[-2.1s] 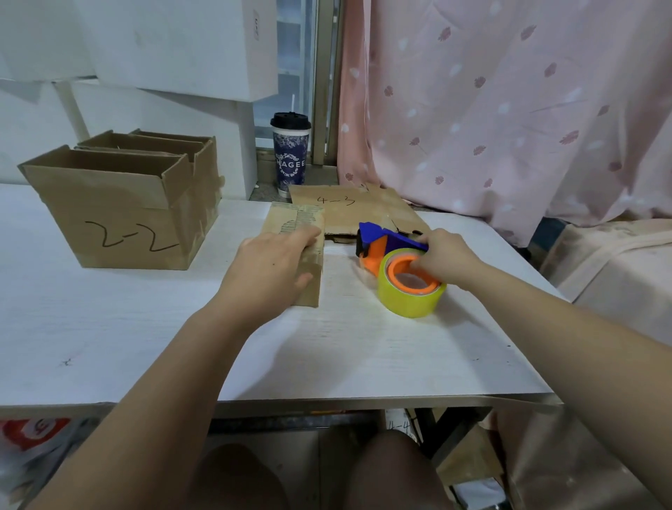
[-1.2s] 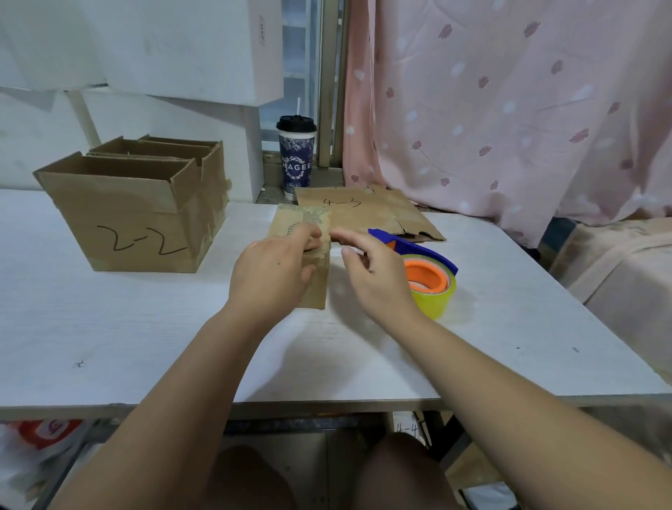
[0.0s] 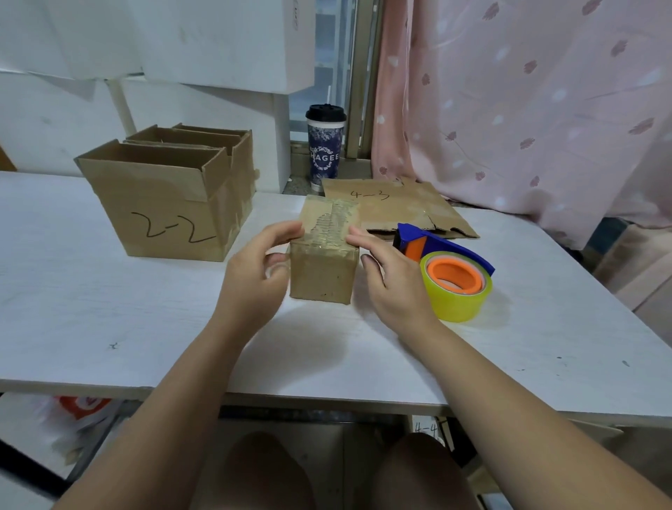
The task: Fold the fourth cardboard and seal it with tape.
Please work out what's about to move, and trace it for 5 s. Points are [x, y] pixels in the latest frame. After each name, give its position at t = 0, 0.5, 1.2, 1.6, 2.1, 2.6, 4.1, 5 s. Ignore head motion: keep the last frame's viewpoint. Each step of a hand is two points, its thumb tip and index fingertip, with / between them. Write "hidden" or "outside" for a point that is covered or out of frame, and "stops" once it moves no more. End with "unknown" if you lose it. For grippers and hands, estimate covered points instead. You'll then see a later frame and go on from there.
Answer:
small cardboard box: [326, 250] [326, 251] [322, 253] [323, 253] [322, 254] [322, 253] [280, 269] [221, 274]
left hand: [280, 263]/[306, 225] [286, 249]/[301, 222] [304, 265]/[307, 239] [311, 230]/[327, 234] [315, 246]/[323, 238] [322, 255]/[323, 243] [241, 271]/[222, 239] [144, 230]/[185, 248]
right hand: [369, 257]/[347, 237] [358, 260]/[346, 237] [352, 259]/[346, 243] [353, 246]/[343, 244] [348, 252]/[345, 244] [345, 254]/[343, 234] [319, 265]/[344, 217] [236, 293]/[229, 248]

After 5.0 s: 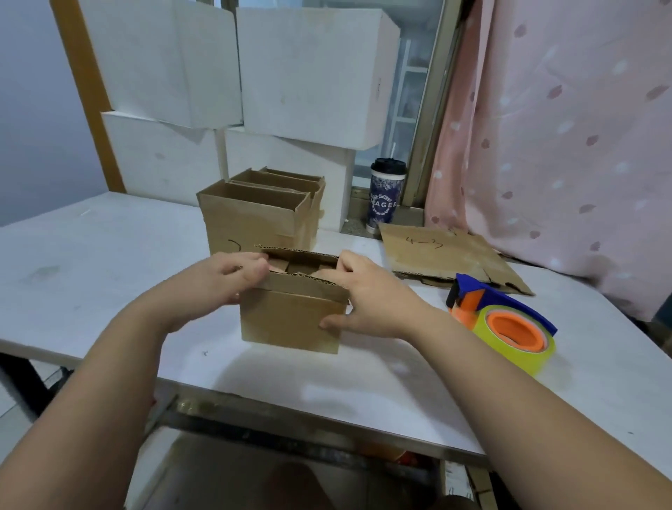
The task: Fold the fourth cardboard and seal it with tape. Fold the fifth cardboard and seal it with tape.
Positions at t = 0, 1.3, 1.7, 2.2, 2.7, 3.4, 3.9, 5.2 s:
small cardboard box: [294, 301] [238, 267] [226, 264] stops
cardboard box marked 4-3: [452, 258] [452, 258] [452, 258] [447, 252] [443, 246] [418, 187] [407, 293] [407, 298]
left hand: [265, 260]/[282, 277] [233, 271]/[201, 228] [363, 234]/[365, 207] [402, 245]/[379, 245] [387, 253]/[382, 244] [351, 209]/[333, 164] [324, 249]/[314, 205] [320, 225]/[325, 188]
right hand: [314, 320]/[311, 280] [255, 272]/[278, 231] [366, 238]/[370, 217] [506, 264]/[493, 265] [505, 266]/[513, 257] [513, 189]/[478, 197] [528, 239]/[487, 213] [495, 249]/[494, 214]

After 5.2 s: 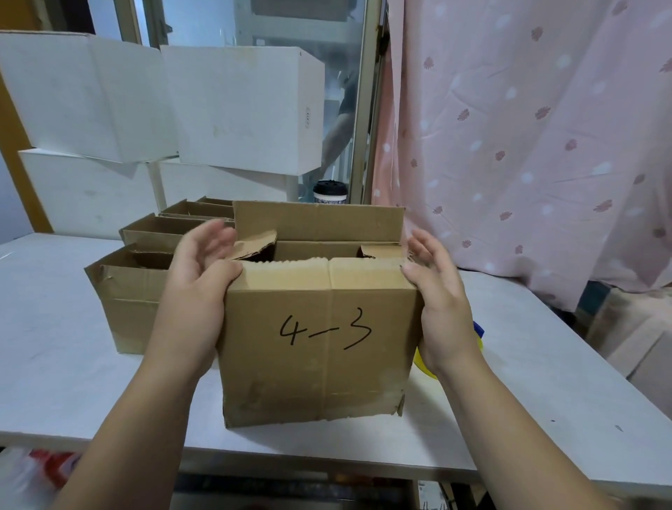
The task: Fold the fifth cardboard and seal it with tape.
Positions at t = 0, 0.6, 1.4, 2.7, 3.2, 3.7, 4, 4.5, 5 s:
cardboard box marked 4-3: [319, 321] [317, 326] [317, 262] [321, 302] [325, 325] [326, 328] [330, 328] [330, 331] [330, 336]
left hand: [234, 256]/[237, 219] [233, 267]/[252, 216] [199, 215]/[190, 169] [268, 336]/[233, 312] [269, 378]/[261, 335] [260, 305]/[232, 248] [268, 301]/[269, 285] [254, 289]/[240, 255] [261, 290]/[268, 239]
right hand: [401, 264]/[399, 231] [399, 270]/[388, 230] [414, 239]/[395, 223] [355, 337]/[387, 289] [363, 398]/[373, 320] [372, 396]/[367, 330] [408, 288]/[411, 246] [409, 289]/[391, 274] [397, 302]/[404, 245]

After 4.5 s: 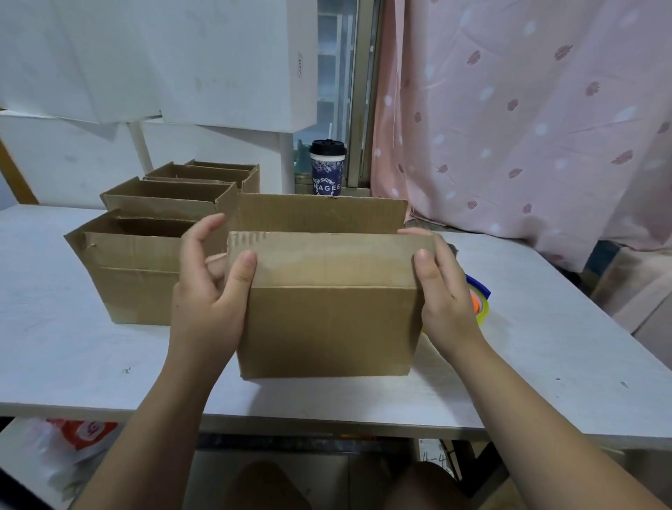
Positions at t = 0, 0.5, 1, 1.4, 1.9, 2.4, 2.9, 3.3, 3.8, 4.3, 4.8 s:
blue and orange tape dispenser with yellow tape: [476, 301] [476, 301] [476, 301] [476, 301] [454, 293] [477, 251] [434, 177] [391, 177] [369, 185] [350, 182] [330, 184]
left hand: [247, 252]/[229, 215] [255, 253]/[259, 196] [374, 281]/[339, 235] [374, 283]/[343, 239] [373, 281]/[340, 244] [375, 280]/[343, 241] [375, 261]/[347, 218] [351, 154]/[361, 204] [303, 190]/[317, 183] [284, 205]/[248, 170] [259, 223]/[211, 184]
right hand: [414, 248]/[395, 232] [401, 263]/[408, 201] [436, 234]/[415, 235] [450, 264]/[452, 253] [457, 304]/[455, 301] [461, 264]/[443, 273] [422, 187]/[421, 179] [395, 181]/[407, 137] [353, 200]/[363, 143] [367, 191]/[379, 137] [359, 194]/[372, 137]

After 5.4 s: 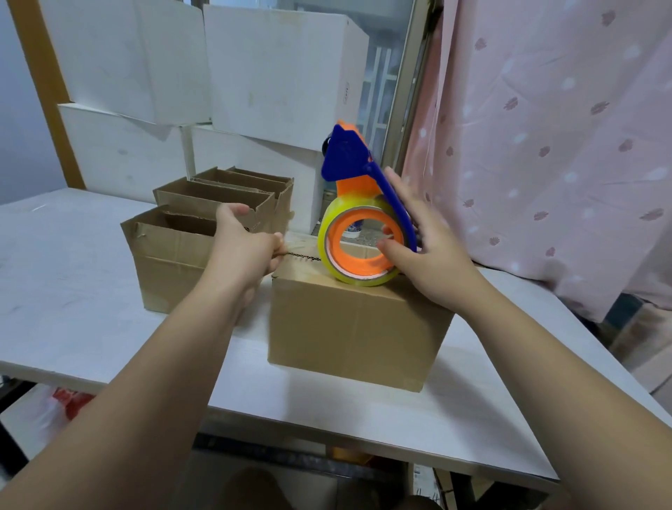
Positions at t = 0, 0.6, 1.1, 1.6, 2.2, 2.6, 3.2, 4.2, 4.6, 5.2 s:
cardboard box marked 4-3: [357, 315] [357, 315] [357, 315] [357, 315] [363, 311] [366, 310] [367, 310] [368, 308] [373, 309] [374, 310]
blue and orange tape dispenser with yellow tape: [363, 213] [349, 212] [349, 208] [347, 209] [347, 208] [348, 208] [344, 210] [380, 210] [403, 211] [407, 210]
left hand: [276, 237]/[248, 203] [278, 242]/[255, 209] [285, 247]/[266, 222] [288, 247]/[274, 234] [324, 259]/[289, 234] [359, 267]/[329, 240] [355, 270]/[328, 238] [352, 270]/[318, 228] [360, 272]/[327, 231] [359, 270]/[328, 235]
right hand: [378, 240]/[386, 166] [368, 222]/[366, 171] [365, 220]/[369, 169] [362, 222]/[368, 169] [362, 226]/[370, 168] [368, 233]/[362, 176] [334, 213]/[338, 161] [397, 219]/[377, 146] [415, 227]/[408, 155] [414, 224]/[422, 154]

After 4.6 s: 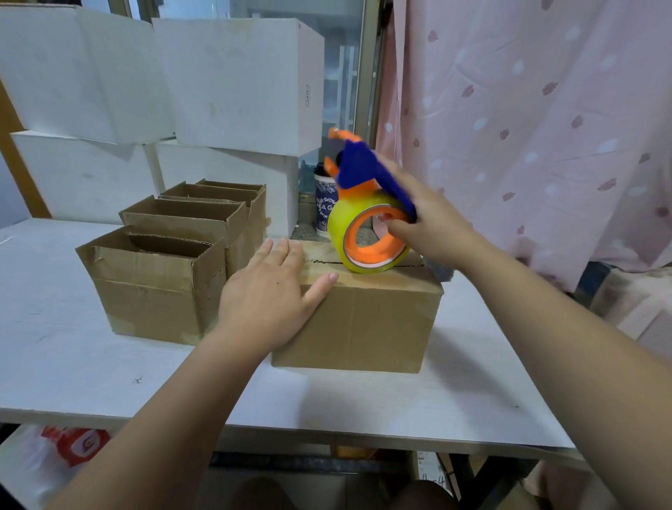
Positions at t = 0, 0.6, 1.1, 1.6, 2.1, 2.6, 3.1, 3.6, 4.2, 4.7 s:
blue and orange tape dispenser with yellow tape: [369, 208] [371, 206] [413, 215] [430, 223] [444, 208] [462, 216] [471, 247] [473, 258] [468, 274] [459, 275]
left hand: [333, 271]/[300, 235] [332, 270]/[302, 238] [335, 270]/[302, 237] [336, 273]/[317, 234] [334, 272]/[314, 238] [333, 274]/[314, 240] [334, 274]/[317, 240] [337, 274]/[318, 240] [340, 275]/[317, 242] [407, 277]/[374, 250]
right hand: [383, 221]/[368, 153] [383, 218]/[380, 151] [433, 211]/[398, 153] [459, 210]/[406, 165] [444, 226]/[458, 175] [461, 232]/[476, 178] [479, 261]/[479, 206] [480, 271]/[478, 217] [463, 290]/[480, 252] [459, 295]/[478, 249]

